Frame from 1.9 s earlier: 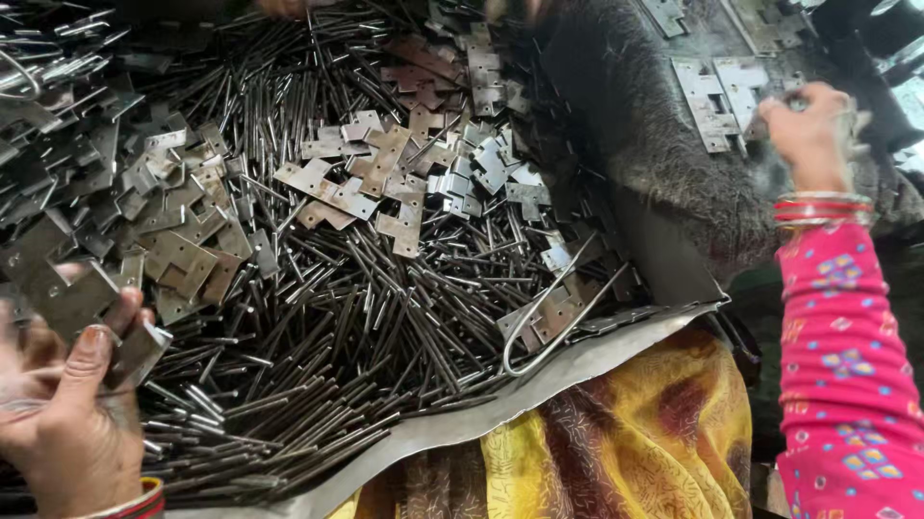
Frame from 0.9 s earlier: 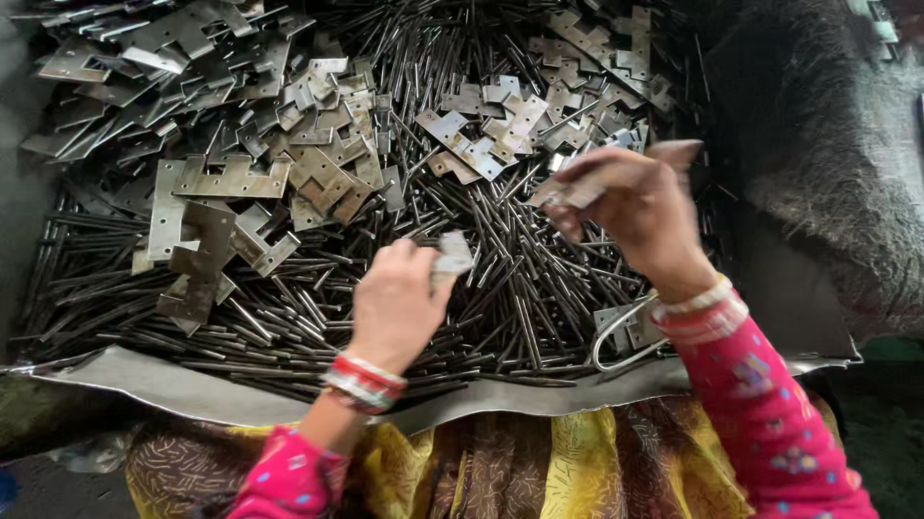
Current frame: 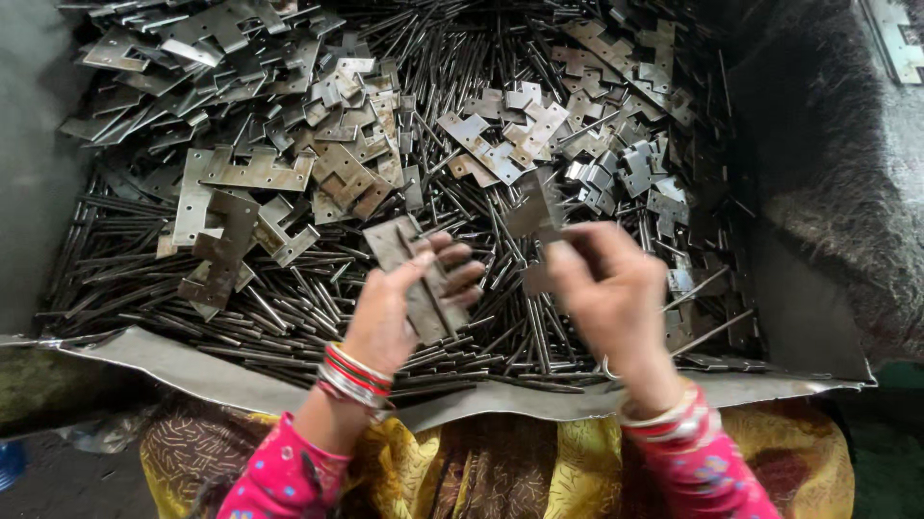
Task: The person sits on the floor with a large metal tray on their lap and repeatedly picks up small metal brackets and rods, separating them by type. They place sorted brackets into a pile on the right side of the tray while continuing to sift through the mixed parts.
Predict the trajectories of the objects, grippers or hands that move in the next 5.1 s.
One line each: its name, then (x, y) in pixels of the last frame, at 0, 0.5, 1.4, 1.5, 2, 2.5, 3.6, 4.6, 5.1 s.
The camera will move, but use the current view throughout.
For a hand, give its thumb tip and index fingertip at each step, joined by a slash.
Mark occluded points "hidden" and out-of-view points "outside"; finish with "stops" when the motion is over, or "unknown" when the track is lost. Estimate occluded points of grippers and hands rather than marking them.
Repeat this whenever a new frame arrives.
notched steel hinge leaf: (411, 274) (446, 279) (561, 264) (621, 251) (923, 155) outside hidden hidden hidden
notched steel hinge leaf: (537, 231) (458, 289) (563, 269) (624, 257) outside outside hidden hidden hidden
notched steel hinge leaf: hidden hidden (362, 209) (362, 214) (368, 255) (410, 216) (437, 252) (408, 247) (466, 308)
notched steel hinge leaf: hidden hidden hidden hidden hidden (668, 190) (654, 233) (621, 278) (494, 305)
left hand: (423, 253)/(445, 241) (435, 243)/(474, 233) (382, 237)/(353, 205) (370, 235)/(354, 209) (324, 222)/(320, 211) (414, 301)/(421, 239) (432, 271)/(416, 262) (431, 284)/(430, 281) (437, 262)/(488, 270)
right hand: (555, 251)/(557, 237) (482, 305)/(468, 284) (588, 288)/(580, 274) (649, 273)/(639, 260) outside (653, 201)/(669, 178) (700, 249)/(719, 235) (613, 284)/(652, 230) (496, 283)/(499, 254)

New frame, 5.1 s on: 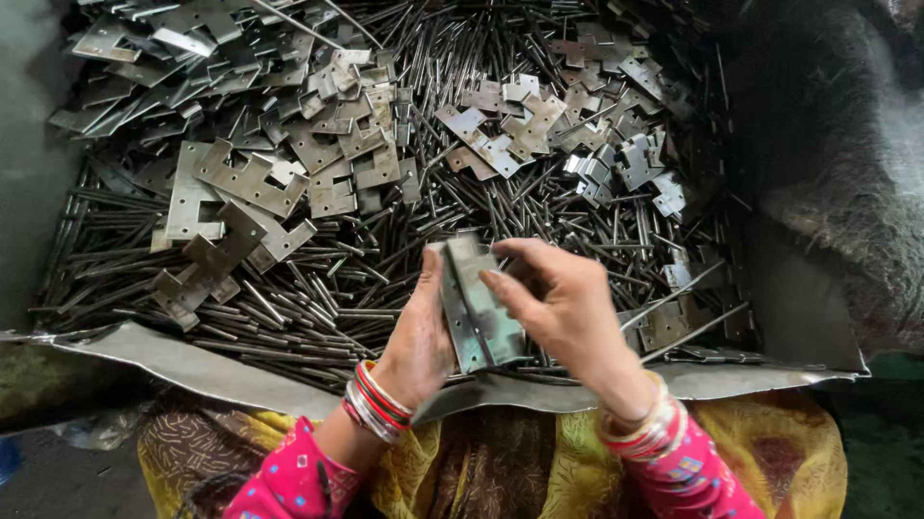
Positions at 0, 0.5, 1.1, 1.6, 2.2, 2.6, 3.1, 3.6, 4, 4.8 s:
notched steel hinge leaf: (462, 306) (463, 293) (681, 220) outside outside hidden hidden hidden hidden hidden
notched steel hinge leaf: (491, 303) (472, 300) (684, 226) outside outside hidden hidden hidden hidden hidden
notched steel hinge leaf: hidden hidden (489, 294) (454, 245) (302, 223) (398, 224) (443, 242) (453, 285) (447, 286) (513, 288)
notched steel hinge leaf: hidden hidden hidden hidden (668, 194) (689, 186) (611, 262) (570, 255) (459, 295) (517, 293)
steel hinge pin: hidden hidden hidden hidden hidden hidden hidden (454, 289) (482, 304) hidden
left hand: (433, 259)/(485, 266) (452, 267)/(497, 261) (470, 308)/(468, 294) (464, 302)/(455, 245) (291, 222)/(326, 236) (429, 243)/(431, 254) (451, 262)/(438, 249) (456, 249)/(485, 252) (422, 239)/(483, 249) (324, 227)/(299, 216)
right hand: (493, 280)/(496, 251) (504, 318)/(491, 299) (716, 244)/(715, 225) outside (663, 215)/(687, 193) (695, 191)/(704, 194) (610, 270)/(615, 252) (581, 251)/(586, 226) (532, 288)/(528, 270) (546, 302)/(534, 285)

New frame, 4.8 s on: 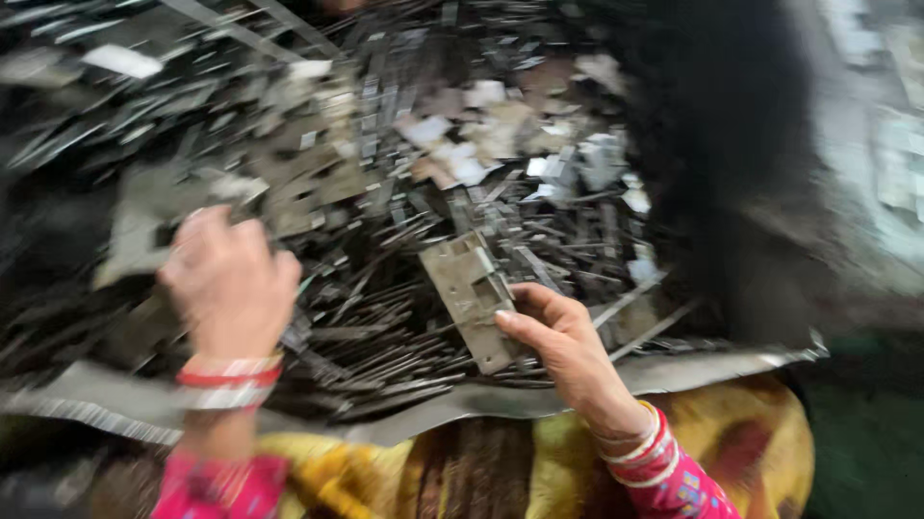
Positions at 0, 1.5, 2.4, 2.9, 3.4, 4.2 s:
notched steel hinge leaf: (474, 300) (908, 148) hidden hidden hidden hidden
notched steel hinge leaf: (478, 304) (911, 151) hidden hidden hidden hidden
notched steel hinge leaf: hidden (317, 251) (330, 250) (446, 325) (448, 299) (684, 172)
notched steel hinge leaf: hidden (639, 175) (639, 214) (456, 330) (453, 302) (688, 177)
tarnished steel hinge leaf: (207, 203) (207, 203) (207, 203) (207, 203) (207, 203) (274, 214)
left hand: (275, 253)/(247, 243) (356, 246)/(370, 243) (350, 230)/(374, 232) (421, 269)/(488, 285) (404, 248)/(422, 243) (206, 201)/(228, 200)
right hand: (505, 313)/(494, 296) (646, 213)/(659, 197) (694, 166)/(681, 181) (465, 262)/(467, 245) (477, 310)/(466, 298) (720, 205)/(720, 199)

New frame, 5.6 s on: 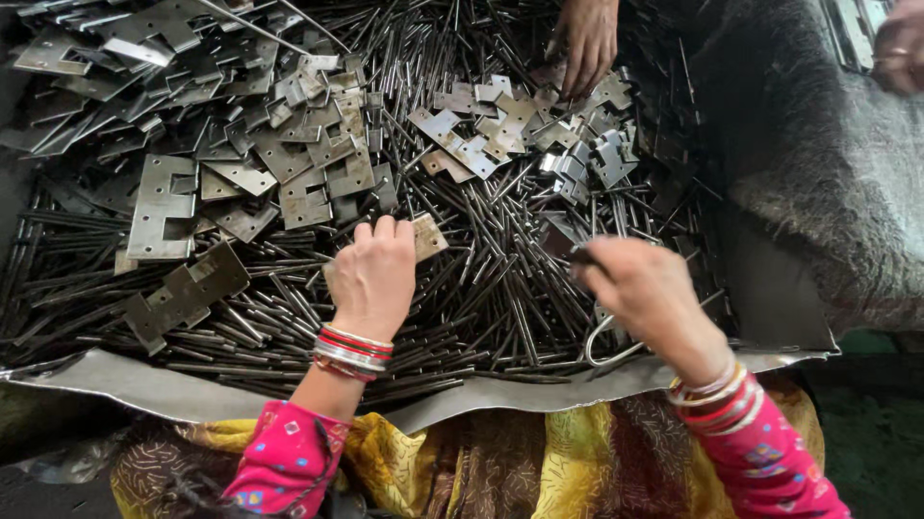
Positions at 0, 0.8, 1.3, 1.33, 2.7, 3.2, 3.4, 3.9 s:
tarnished steel hinge leaf: (416, 239) (359, 255) (407, 279) (415, 279) (894, 124) (894, 124) hidden hidden
notched steel hinge leaf: (566, 239) (559, 246) (424, 289) (430, 287) (897, 128) (897, 128) hidden hidden
dark steel hinge leaf: (186, 296) (186, 296) (186, 296) (186, 296) (244, 242) (284, 272) (187, 232) (435, 242)
notched steel hinge leaf: hidden hidden hidden hidden hidden (613, 142) (615, 153) (598, 257)
left hand: (400, 244)/(398, 239) (359, 215)/(384, 218) (385, 245)/(420, 235) (395, 244)/(428, 236) (263, 269)/(220, 218) (269, 242)/(269, 232) (127, 217)/(160, 207) (458, 268)/(429, 266)
right hand: (582, 267)/(592, 265) (558, 256)/(559, 247) (485, 273)/(480, 255) (481, 280)/(475, 262) (791, 170)/(811, 152) (611, 185)/(622, 162) (622, 175)/(627, 160) (595, 263)/(619, 263)

